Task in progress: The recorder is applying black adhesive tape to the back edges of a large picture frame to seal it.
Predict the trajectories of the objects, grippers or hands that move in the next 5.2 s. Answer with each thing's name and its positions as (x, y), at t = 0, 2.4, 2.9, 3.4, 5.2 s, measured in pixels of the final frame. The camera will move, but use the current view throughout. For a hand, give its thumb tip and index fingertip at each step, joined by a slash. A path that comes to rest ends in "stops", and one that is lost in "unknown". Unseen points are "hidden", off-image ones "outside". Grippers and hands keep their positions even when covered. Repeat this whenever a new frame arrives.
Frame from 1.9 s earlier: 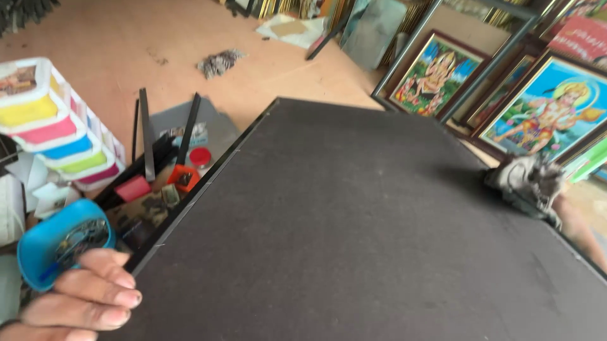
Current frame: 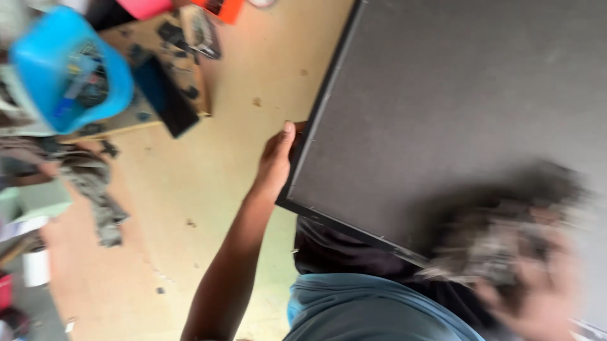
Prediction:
large black picture frame: (474, 95) hidden (473, 72) (487, 85) (484, 85)
crumpled grey rag: (503, 232) outside outside outside (574, 327)
right hand: (489, 273)/(522, 225) outside outside outside outside

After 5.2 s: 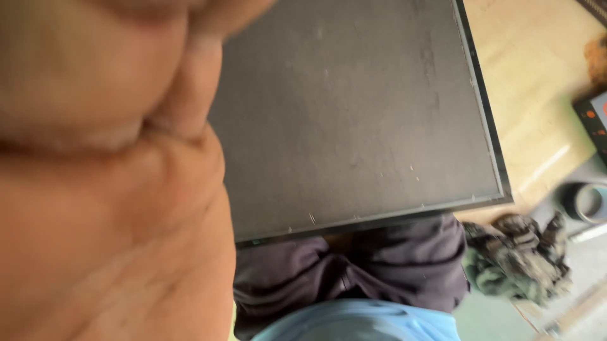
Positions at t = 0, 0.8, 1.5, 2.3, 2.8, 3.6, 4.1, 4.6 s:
roll of black tape: (586, 202) (586, 202) (586, 202) outside (409, 187) (338, 215) hidden hidden
left hand: (259, 102)/outside (307, 127)/(213, 18) (361, 231)/(340, 188) (330, 213)/(323, 172) (344, 219)/(319, 172) (312, 207)/(311, 201) (171, 219)/(171, 219) (173, 214)/(176, 216)
right hand: (523, 54)/(529, 51) (583, 110)/(584, 90) (581, 182)/(586, 172) (604, 194)/outside (425, 171)/(423, 178) (364, 195)/(369, 200) unknown

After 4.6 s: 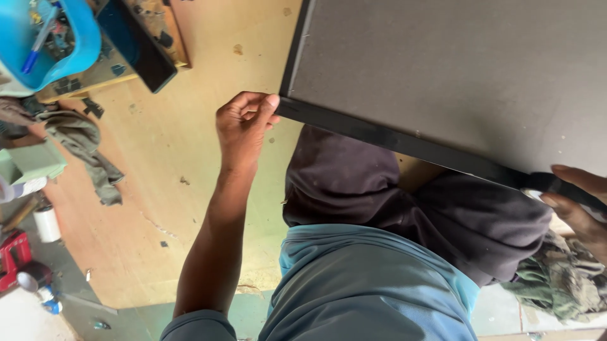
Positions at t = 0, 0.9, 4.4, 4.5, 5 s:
roll of black tape: hidden (534, 179) (570, 186) (556, 187) outside
left hand: (274, 97)/(273, 102) (271, 102)/(272, 104) (475, 227)/(509, 181) (473, 226)/(508, 183) (484, 215)/(487, 152)

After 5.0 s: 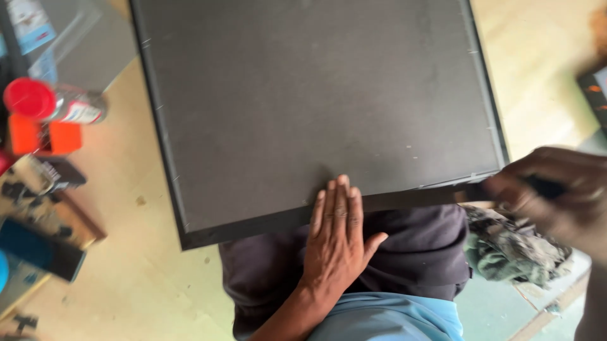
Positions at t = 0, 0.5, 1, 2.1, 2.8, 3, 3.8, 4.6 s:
roll of black tape: (526, 188) (561, 168) (539, 165) (527, 174) (527, 174) (527, 174) (527, 174) (541, 176)
slim silver utility knife: hidden hidden hidden hidden (598, 197) (598, 197) (598, 197) outside
left hand: (389, 239)/(355, 188) (387, 238)/(354, 190) (387, 240)/(354, 190) (346, 272)/(308, 214) (255, 267)/(188, 227) (250, 266)/(181, 230) (482, 151)/(495, 121) (520, 185)/(528, 180)
right hand: (491, 198)/(500, 192) (538, 153)/(546, 165) (514, 155)/(525, 164) (386, 257)/(418, 196) (399, 252)/(424, 187) (448, 217)/(494, 161) (562, 235)/(562, 233) outside

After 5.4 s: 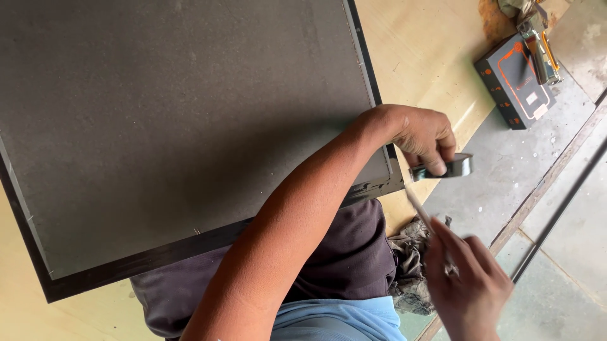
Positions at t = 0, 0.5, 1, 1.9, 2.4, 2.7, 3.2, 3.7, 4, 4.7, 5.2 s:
roll of black tape: (446, 167) (287, 141) (284, 240) (339, 206) (393, 152) (377, 158) (330, 177) (269, 208) (258, 212) (251, 216) (229, 219)
left hand: (436, 175)/(444, 168) (290, 183)/(303, 167) (278, 265)/(280, 241) (156, 274)/(155, 273) (47, 266)/(51, 269) (49, 264)/(55, 269) (51, 262)/(58, 267) (51, 263)/(60, 268) (57, 263)/(63, 268) (71, 280)/(8, 275) (303, 254)/(255, 203)
right hand: (433, 236)/(434, 218) (422, 203)/(436, 181) unknown

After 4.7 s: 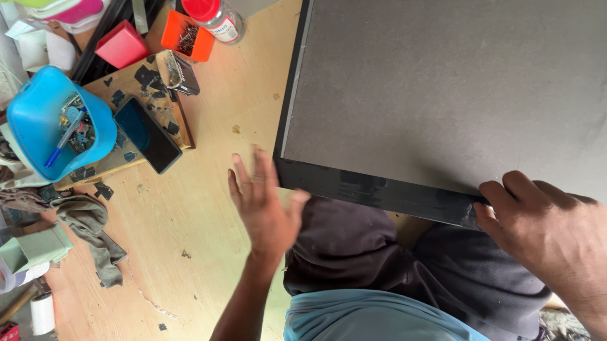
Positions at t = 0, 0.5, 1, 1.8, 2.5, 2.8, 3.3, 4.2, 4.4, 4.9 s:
roll of black tape: (487, 209) (496, 201) outside outside outside stops
left hand: (289, 180)/(253, 151) (484, 272)/(465, 199) (472, 260)/(454, 199) (474, 258)/(455, 201) (462, 268)/(460, 212) (425, 261)/(405, 200) (359, 228)/(304, 174) (355, 244)/(327, 176) (331, 229)/(292, 167) (319, 219)/(274, 166)
right hand: (481, 209)/(501, 200) (483, 201)/(507, 196) outside outside (458, 284)/(496, 218) (526, 262)/(587, 216) (494, 258)/(576, 225) (476, 259)/(514, 213) (574, 265)/outside outside/(538, 338)

